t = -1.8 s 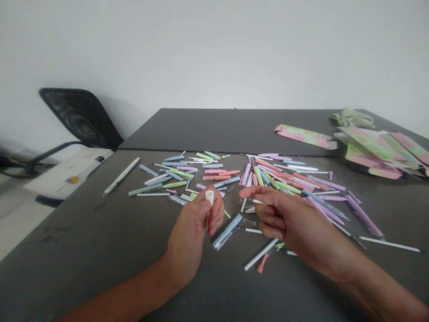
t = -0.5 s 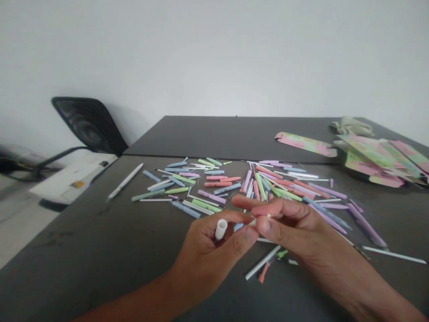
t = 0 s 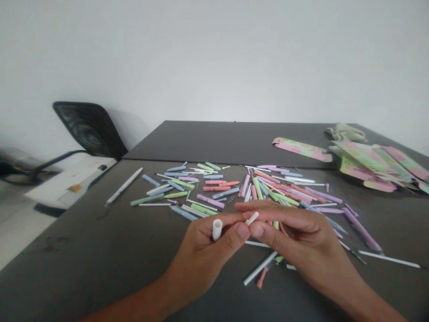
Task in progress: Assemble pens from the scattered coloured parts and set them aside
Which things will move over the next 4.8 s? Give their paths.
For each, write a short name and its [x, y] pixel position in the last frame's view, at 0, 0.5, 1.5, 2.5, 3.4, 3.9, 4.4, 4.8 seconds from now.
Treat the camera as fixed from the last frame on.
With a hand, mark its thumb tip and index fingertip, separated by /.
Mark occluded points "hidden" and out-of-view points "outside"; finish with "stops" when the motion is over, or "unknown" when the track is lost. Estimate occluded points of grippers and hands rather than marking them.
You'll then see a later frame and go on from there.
white pen barrel: [217, 230] [227, 242] [240, 242] [245, 251] [243, 246] [246, 251] [252, 247] [254, 266]
small white pen plunger: [252, 218] [262, 210] [253, 221] [249, 248] [249, 243] [254, 250] [258, 245] hidden
left hand: [252, 222]/[258, 238] [261, 239]/[248, 271] [244, 237]/[235, 264] [244, 247]/[233, 274] [248, 244]/[239, 271] [249, 253]/[258, 267] [255, 259]/[264, 265] [252, 273]/[272, 260]
right hand: [247, 226]/[240, 218] [256, 233]/[266, 220] [255, 218]/[257, 245] [262, 245]/[241, 243] [265, 239]/[248, 227] [264, 247]/[249, 231] [276, 256]/[256, 237] [314, 248]/[285, 207]

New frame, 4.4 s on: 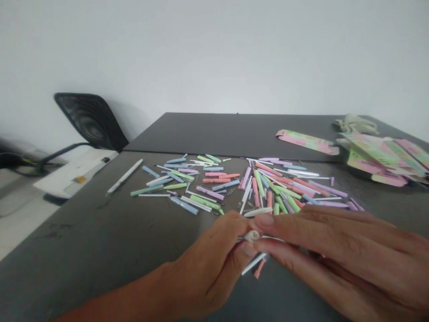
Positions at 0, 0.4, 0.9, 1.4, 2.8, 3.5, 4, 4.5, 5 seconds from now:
white pen barrel: [250, 237] [251, 256] [212, 193] [209, 184] [218, 190] [221, 195] [224, 199] [247, 228] [260, 245]
white ink refill: [309, 265] [309, 265] [309, 265] [309, 265] [290, 260] [290, 259] [294, 256] [304, 186] [320, 209]
left hand: [252, 249]/[261, 255] [248, 263]/[270, 250] [214, 191]/[221, 186] [210, 174]/[215, 174] [221, 183]/[225, 183] [225, 187]/[229, 188] [227, 189]/[231, 191] [252, 232]/[258, 238] [264, 252]/[271, 268]
right hand: [274, 246]/[253, 226] [316, 239]/[285, 196] [259, 212]/[252, 212] [254, 209]/[249, 204] [303, 270]/[297, 267] [305, 260]/[301, 260] [305, 257]/[300, 259] [294, 179]/[298, 188] [317, 199]/[327, 219]

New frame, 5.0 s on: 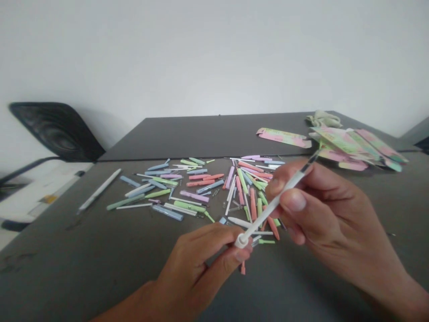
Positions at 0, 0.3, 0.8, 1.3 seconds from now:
white ink refill: [278, 199] [271, 202] [252, 209] [255, 213]
right hand: [269, 190]/[289, 208] [259, 204]/[274, 213] [245, 209]/[260, 226] [249, 218]/[262, 229]

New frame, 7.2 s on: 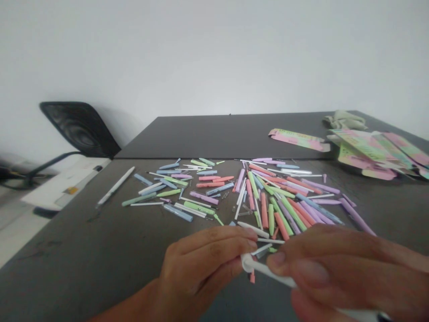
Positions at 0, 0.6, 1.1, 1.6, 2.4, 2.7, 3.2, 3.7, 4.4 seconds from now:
white pen barrel: [247, 262] [244, 256] [239, 245] [241, 240] [231, 236] [230, 235] [247, 219] [253, 238] [230, 202]
white ink refill: hidden hidden [278, 273] [273, 237] [285, 216] [281, 224] [281, 218] hidden hidden
left hand: [252, 266]/[261, 254] [248, 261]/[260, 249] [244, 247]/[251, 240] [248, 247]/[255, 251] [233, 219]/[248, 238] [232, 212]/[234, 251] [242, 231]/[251, 253] [253, 241]/[257, 268] [229, 207]/[240, 225]

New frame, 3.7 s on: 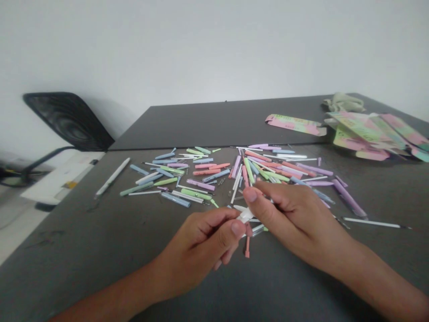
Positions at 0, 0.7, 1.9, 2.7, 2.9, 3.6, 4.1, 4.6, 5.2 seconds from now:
white pen barrel: [245, 216] [223, 184] [225, 180] [208, 189] [211, 188] [211, 168] stops
blue pen barrel with clip: [210, 227] [210, 227] [210, 227] [210, 227] [210, 227] [211, 226] [219, 221] [223, 221] [223, 221]
left hand: [246, 218]/[250, 243] [222, 189]/[234, 206] [220, 186]/[226, 189] [199, 186]/[210, 187] [204, 187]/[212, 186] [205, 172]/[212, 167] [203, 170]/[208, 166] stops
right hand: [243, 193]/[258, 225] [254, 179]/[254, 195] [238, 199]/[234, 201] [239, 199]/[233, 199] [239, 200]/[233, 197] [224, 204]/[219, 199] [225, 207]/[225, 202] [225, 210]/[223, 205] [224, 210]/[228, 202]

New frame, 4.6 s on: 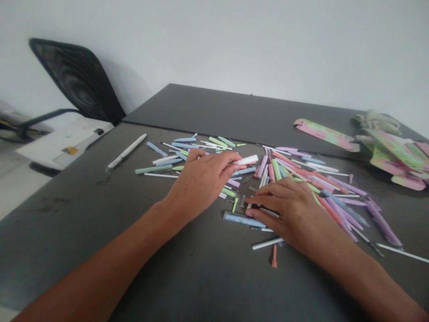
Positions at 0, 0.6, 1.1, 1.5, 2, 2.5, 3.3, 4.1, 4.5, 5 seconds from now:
white pen barrel: [245, 161] [246, 161] [247, 159] [252, 170] [247, 170] [253, 184] [269, 205] [275, 211] [245, 183] [236, 179]
small white pen plunger: [249, 207] [249, 203] [245, 199] [255, 192] [275, 183] [304, 176] [331, 190] [332, 205] [299, 202] [280, 201]
left hand: [239, 165]/[240, 162] [239, 165]/[240, 161] [240, 166]/[241, 161] [250, 178]/[250, 170] [256, 177]/[253, 168] [253, 190]/[260, 193] [264, 211]/[268, 216] [264, 214]/[273, 216] [246, 188]/[253, 200] [234, 187]/[232, 193]
right hand: [250, 211]/[248, 205] [250, 211]/[254, 203] [253, 203]/[252, 202] [260, 198]/[253, 191] [267, 186]/[264, 184] [286, 174]/[290, 183] [310, 188]/[290, 187] [313, 211]/[301, 211] [301, 189]/[275, 194] [267, 207]/[269, 208]

